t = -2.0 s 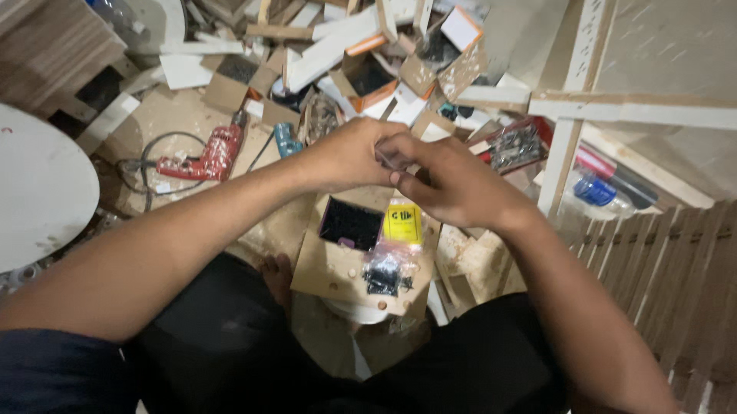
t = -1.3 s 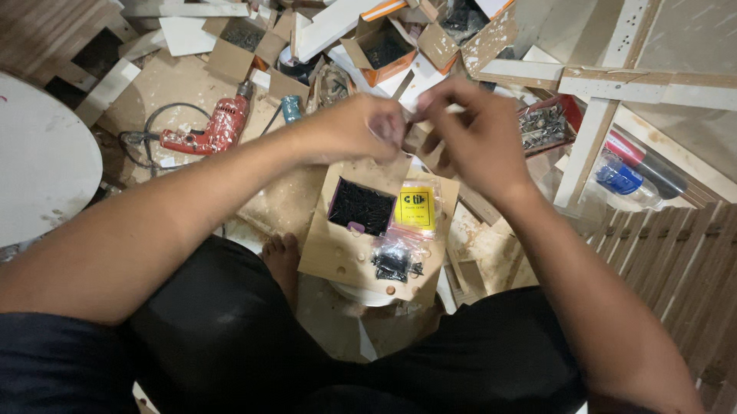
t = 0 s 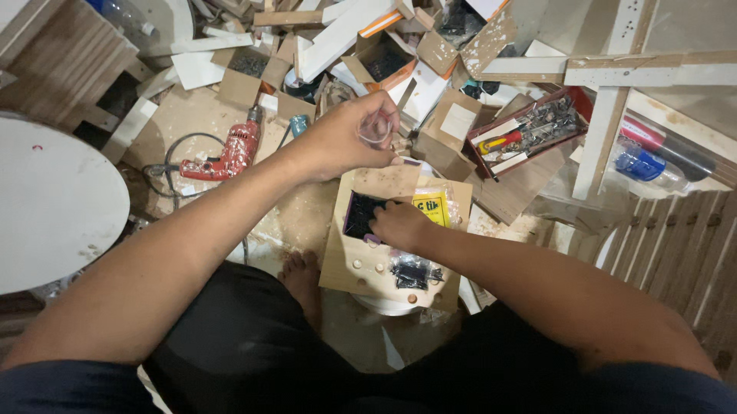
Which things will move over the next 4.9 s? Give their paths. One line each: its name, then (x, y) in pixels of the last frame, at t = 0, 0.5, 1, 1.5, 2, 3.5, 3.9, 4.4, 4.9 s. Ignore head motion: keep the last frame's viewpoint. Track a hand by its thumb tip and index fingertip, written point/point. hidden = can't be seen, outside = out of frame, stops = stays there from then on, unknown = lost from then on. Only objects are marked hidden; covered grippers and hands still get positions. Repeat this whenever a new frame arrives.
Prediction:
small clear zip bag: (375, 130) (379, 137) (382, 141) (387, 149) (377, 139) (392, 141) (401, 138) (404, 144) (410, 152)
left hand: (391, 158)/(395, 130) (388, 166)/(396, 134) (402, 171)/(409, 138) (405, 177)/(421, 147) (391, 162)/(403, 136) (412, 175)/(426, 142) (423, 172)/(445, 131) (424, 177)/(450, 139) (424, 190)/(448, 152)
right hand: (380, 229)/(384, 226) (383, 220)/(386, 217) (385, 221)/(387, 228) (385, 223)/(386, 228) (391, 212)/(389, 210) (434, 123)/(428, 104) (434, 123)/(423, 107) (428, 137)/(410, 128) (439, 135)/(421, 132)

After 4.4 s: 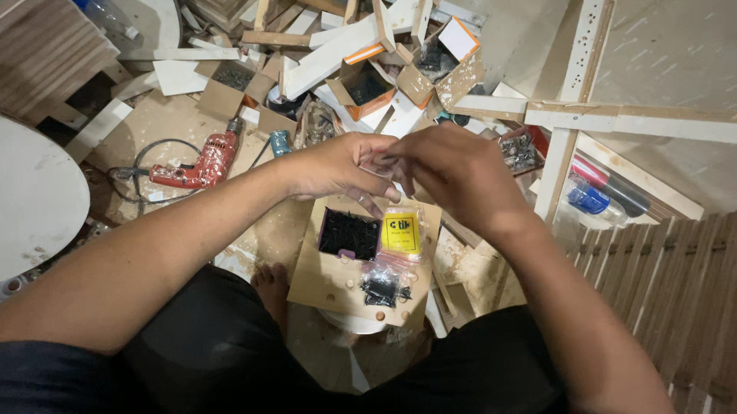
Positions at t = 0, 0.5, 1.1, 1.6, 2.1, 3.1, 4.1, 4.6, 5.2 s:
small clear zip bag: (380, 167) (385, 174) (377, 177) (363, 159) (359, 159) (381, 175) (379, 171) (383, 179) (384, 180)
bunch of black screws: hidden hidden hidden hidden hidden (409, 156) (387, 157) (406, 178) (396, 169)
left hand: (397, 198)/(422, 165) (396, 210)/(419, 177) (388, 200)/(411, 179) (381, 180)/(392, 156) (378, 181)/(390, 158) (389, 202)/(413, 178) (396, 201)/(418, 166) (397, 204)/(419, 172) (399, 208)/(419, 182)
right hand: (402, 161)/(386, 152) (412, 160)/(396, 156) (412, 131)/(408, 123) (347, 245)/(341, 226) (355, 235)/(350, 231) (425, 154)/(416, 144) (411, 163)/(395, 155) (420, 178)/(406, 168) (412, 166)/(399, 153)

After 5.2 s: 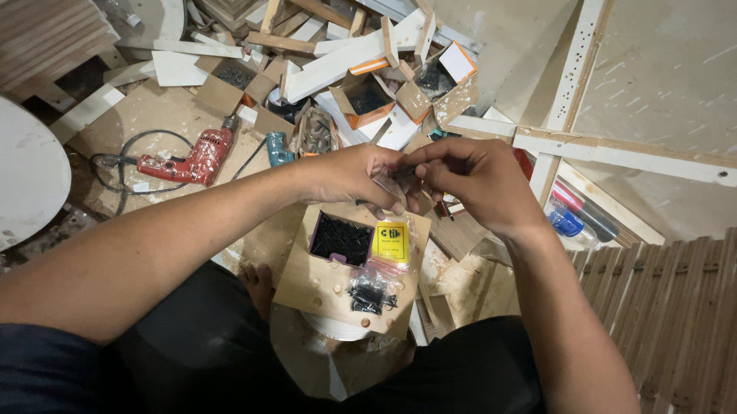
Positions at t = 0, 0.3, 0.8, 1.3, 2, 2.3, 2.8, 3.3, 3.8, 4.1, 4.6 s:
small clear zip bag: (389, 186) (388, 184) (386, 187) (387, 189) (385, 188) (384, 185) (391, 165) (411, 142) (412, 129) (418, 136) (414, 143)
bunch of black screws: (404, 176) (400, 176) (388, 179) hidden hidden hidden hidden hidden hidden hidden hidden
left hand: (402, 214)/(422, 191) (403, 215)/(424, 191) (405, 215)/(420, 192) (406, 216)/(421, 193) (407, 218)/(417, 195) (406, 207)/(430, 181) (395, 165)/(432, 165) (425, 194)/(426, 178) (428, 187)/(433, 163) (430, 179)/(445, 164) (422, 162)/(429, 172)
right hand: (420, 174)/(408, 161) (415, 179)/(404, 167) (411, 174)/(397, 164) (415, 175)/(408, 161) (410, 167)/(404, 158) (413, 157)/(409, 132) (429, 153)/(426, 144) (453, 125)/(459, 105) (444, 129)/(452, 107) (431, 143)/(446, 108) (445, 136)/(449, 121)

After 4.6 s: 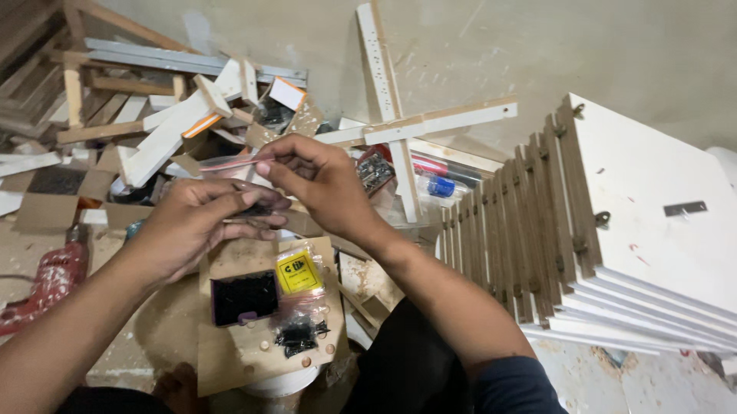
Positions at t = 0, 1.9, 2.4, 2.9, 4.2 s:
small clear zip bag: (240, 184) hidden hidden (189, 148) (246, 148)

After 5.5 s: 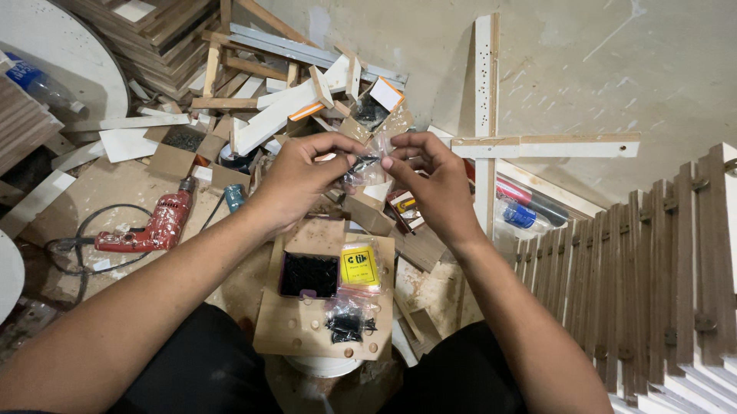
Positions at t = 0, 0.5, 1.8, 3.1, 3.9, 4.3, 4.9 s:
small clear zip bag: (368, 163) (361, 153) (362, 160) (363, 180) (361, 176) (355, 175) (361, 183)
left hand: (354, 158)/(365, 146) (345, 149)/(354, 127) (368, 162)/(369, 161) (365, 169)/(366, 160) (348, 149)/(352, 146) (346, 146)/(353, 145) (356, 162)/(359, 157)
right hand: (379, 164)/(389, 147) (393, 154)/(394, 150) (374, 161)/(375, 162) (368, 175)/(371, 165) (378, 165)/(380, 157) (375, 173)/(380, 156) (373, 171)/(375, 167)

